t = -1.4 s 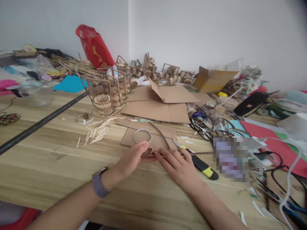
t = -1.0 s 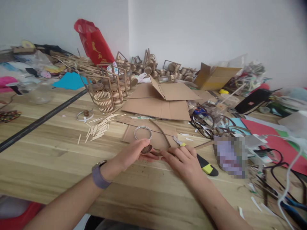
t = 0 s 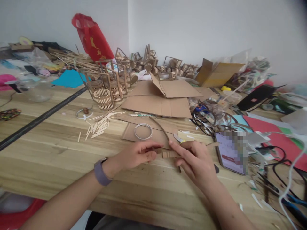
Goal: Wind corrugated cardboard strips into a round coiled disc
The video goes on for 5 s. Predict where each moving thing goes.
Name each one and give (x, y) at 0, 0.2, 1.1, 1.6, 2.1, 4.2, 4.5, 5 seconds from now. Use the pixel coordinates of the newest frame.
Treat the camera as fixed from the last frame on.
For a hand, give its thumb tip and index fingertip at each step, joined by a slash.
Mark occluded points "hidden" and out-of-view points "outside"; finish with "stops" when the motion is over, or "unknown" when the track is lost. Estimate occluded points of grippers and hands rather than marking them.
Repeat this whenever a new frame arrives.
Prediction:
coiled cardboard disc: hidden hidden (161, 156) (161, 157) (160, 158) (164, 157) (162, 158) (163, 162)
long corrugated cardboard strip: (185, 152) (191, 150) (206, 158) (205, 156) (203, 156) (190, 147) (192, 148) (182, 145)
left hand: (160, 154)/(164, 147) (157, 151)/(165, 146) (162, 158)/(170, 152) (164, 161)/(171, 155) (166, 163)/(170, 153) (170, 172)/(169, 152) (172, 170)/(166, 155) (168, 174)/(170, 158)
right hand: (177, 153)/(169, 142) (181, 154)/(171, 141) (170, 162)/(165, 156) (169, 163)/(166, 159) (167, 164)/(164, 161) (179, 164)/(169, 159) (177, 167)/(165, 161) (176, 161)/(168, 161)

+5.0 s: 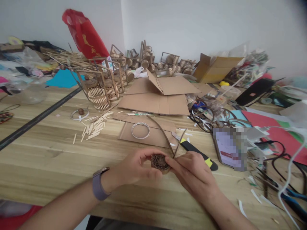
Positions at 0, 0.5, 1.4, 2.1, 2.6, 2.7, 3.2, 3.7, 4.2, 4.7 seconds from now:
coiled cardboard disc: (160, 162) (158, 160) (155, 159) (152, 152) (156, 158) (156, 158) (157, 162) (154, 160) (142, 156) (146, 164)
long corrugated cardboard strip: (179, 144) (179, 142) (177, 145) (182, 134) (186, 154) (187, 155) (207, 176) (201, 176) (179, 170) (187, 188)
thin white tape roll: (141, 130) (141, 130) (141, 130) (141, 130) (141, 130) (141, 130) (141, 130) (141, 130) (139, 130) (147, 139)
left hand: (164, 176)/(167, 158) (166, 175)/(166, 157) (165, 171)/(163, 157) (158, 160)/(160, 148) (162, 168)/(165, 152) (163, 170)/(165, 153) (162, 175)/(167, 155) (157, 169)/(163, 154) (142, 163)/(151, 156) (144, 173)/(153, 164)
right hand: (173, 161)/(165, 161) (170, 162)/(163, 162) (170, 165)/(159, 158) (169, 159)/(164, 158) (163, 164)/(162, 159) (163, 164)/(163, 160) (165, 165)/(164, 165) (165, 160)/(161, 162) (144, 139)/(142, 139) (158, 145)/(158, 134)

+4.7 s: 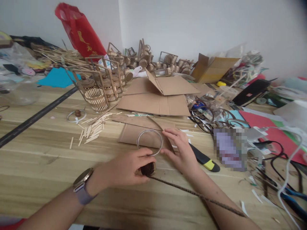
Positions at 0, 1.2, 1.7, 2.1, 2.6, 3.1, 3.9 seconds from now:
coiled cardboard disc: (148, 168) (149, 164) (149, 157) (150, 158) (151, 158) (151, 159) (151, 162)
long corrugated cardboard strip: (192, 192) (190, 177) (192, 167) (200, 174) (199, 166) (187, 151) (194, 167)
thin white tape roll: (150, 142) (146, 139) (144, 134) (139, 140) stops
small white tape piece: hidden hidden (177, 137) (165, 153) (163, 157) (161, 156) (159, 156)
left hand: (146, 178)/(155, 168) (148, 171)/(157, 157) (149, 166)/(155, 153) (152, 165)/(157, 151) (155, 168)/(158, 150) (157, 170)/(157, 153) (154, 168)/(157, 162)
right hand: (160, 148)/(160, 137) (163, 146)/(160, 147) (176, 135)/(176, 136) (168, 153)/(167, 151) (162, 160)/(164, 157) (159, 161)/(164, 155) (159, 156)/(161, 154)

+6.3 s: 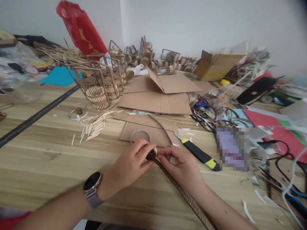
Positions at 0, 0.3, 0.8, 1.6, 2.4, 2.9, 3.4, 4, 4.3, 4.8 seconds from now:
long corrugated cardboard strip: (182, 192) (182, 193) (182, 193) (183, 193) (186, 192) (195, 191) (187, 188) (197, 192) (200, 193) (200, 191)
small white tape piece: (155, 151) (155, 151) (155, 152) (155, 152) (157, 155) (158, 154) (165, 147) (171, 140) (179, 135) hidden
left hand: (148, 156)/(157, 147) (148, 157)/(157, 148) (148, 158)/(156, 149) (147, 159)/(156, 149) (149, 162)/(158, 152) (149, 163)/(155, 148) (150, 160)/(157, 155) (149, 160)/(153, 153) (149, 160)/(152, 149) (152, 162)/(153, 149)
right hand: (160, 154)/(157, 156) (160, 155)/(156, 156) (159, 155)/(154, 157) (160, 157)/(156, 158) (163, 156)/(162, 162) (163, 157)/(167, 163) (161, 157)/(161, 162) (175, 142)/(176, 146) (186, 135)/(182, 135) (157, 156)/(162, 159)

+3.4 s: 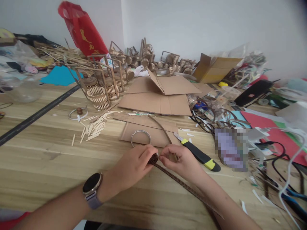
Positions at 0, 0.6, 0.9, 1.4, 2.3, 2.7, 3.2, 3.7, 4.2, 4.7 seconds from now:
coiled cardboard disc: (153, 158) (151, 156) (151, 155) (152, 156) (154, 157) (158, 167) (159, 168) (157, 159) (154, 153) (152, 153)
long corrugated cardboard strip: (187, 188) (198, 192) (201, 193) (200, 191) (192, 152) (183, 144) (177, 142) (159, 134) (171, 136) (172, 140)
small white tape piece: (165, 148) (172, 141) (179, 135) hidden hidden hidden hidden hidden hidden hidden
left hand: (150, 160)/(158, 155) (150, 160)/(154, 153) (150, 161)/(153, 149) (153, 162)/(154, 150) (155, 164)/(159, 150) (157, 173)/(163, 160) (159, 175)/(154, 172) (151, 162)/(153, 166) (153, 159)/(156, 141) (148, 156)/(155, 144)
right hand: (162, 157)/(162, 162) (175, 143)/(176, 146) (186, 136)/(182, 136) (158, 156)/(163, 159) (177, 157)/(174, 157) (170, 154)/(169, 156) (165, 154)/(166, 159) (158, 151)/(163, 162) stops

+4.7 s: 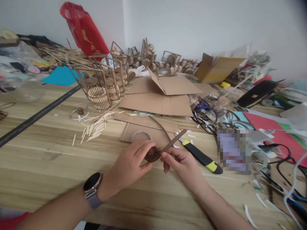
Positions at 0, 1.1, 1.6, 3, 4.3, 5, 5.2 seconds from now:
coiled cardboard disc: (153, 154) (154, 154) (155, 161) (155, 154) (156, 158) (159, 154) (161, 159)
long corrugated cardboard strip: (173, 141) (171, 144) (169, 148) (167, 152) (165, 154) (164, 153) hidden
left hand: (149, 157)/(155, 146) (151, 156)/(156, 146) (153, 160)/(160, 154) (153, 155)/(158, 145) (146, 160)/(163, 153) (153, 156)/(161, 147) (153, 157)/(163, 150)
right hand: (160, 152)/(162, 162) (159, 153)/(161, 161) (158, 161)/(161, 166) (154, 155)/(155, 163) (154, 160)/(160, 170) (155, 156)/(160, 164) (153, 158)/(161, 168)

